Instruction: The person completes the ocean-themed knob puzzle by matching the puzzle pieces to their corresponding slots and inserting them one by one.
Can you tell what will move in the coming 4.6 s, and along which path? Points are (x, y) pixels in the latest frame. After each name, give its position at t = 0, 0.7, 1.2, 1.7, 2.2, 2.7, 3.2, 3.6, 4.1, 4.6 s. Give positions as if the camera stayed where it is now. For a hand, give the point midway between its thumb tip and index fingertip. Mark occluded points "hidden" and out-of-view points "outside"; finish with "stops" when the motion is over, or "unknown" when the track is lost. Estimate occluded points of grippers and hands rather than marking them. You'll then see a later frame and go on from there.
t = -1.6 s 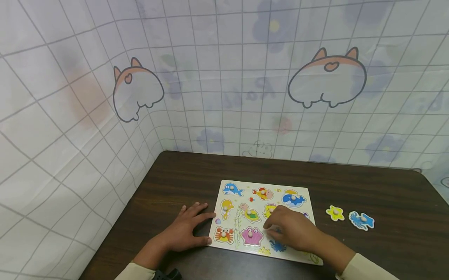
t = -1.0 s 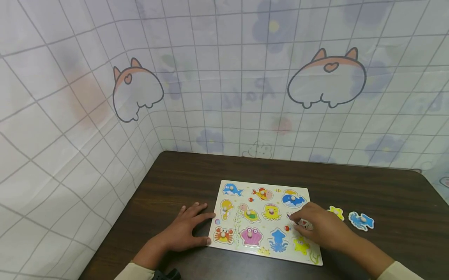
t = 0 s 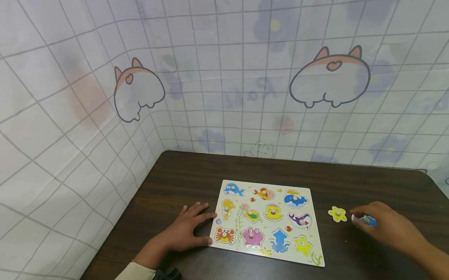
blue squid puzzle piece: (364, 222) (364, 222) (364, 222) (365, 222) (347, 224) (331, 228) (316, 230) (305, 231) (293, 234) (285, 239)
right hand: (345, 217) (355, 217) (360, 220) (359, 220) (343, 223) (324, 226) (312, 227) (303, 229) (290, 231) (282, 235)

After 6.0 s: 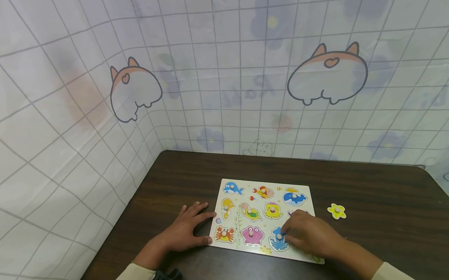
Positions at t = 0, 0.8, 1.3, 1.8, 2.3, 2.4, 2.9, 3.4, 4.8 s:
yellow starfish puzzle piece: (337, 211) (336, 211) (336, 211) (335, 210) (337, 214) (336, 216) (327, 226) (319, 234) (303, 245)
right hand: (280, 233) (316, 220) (330, 210) (329, 209) (332, 215) (331, 216) (324, 226) (315, 233) (297, 243)

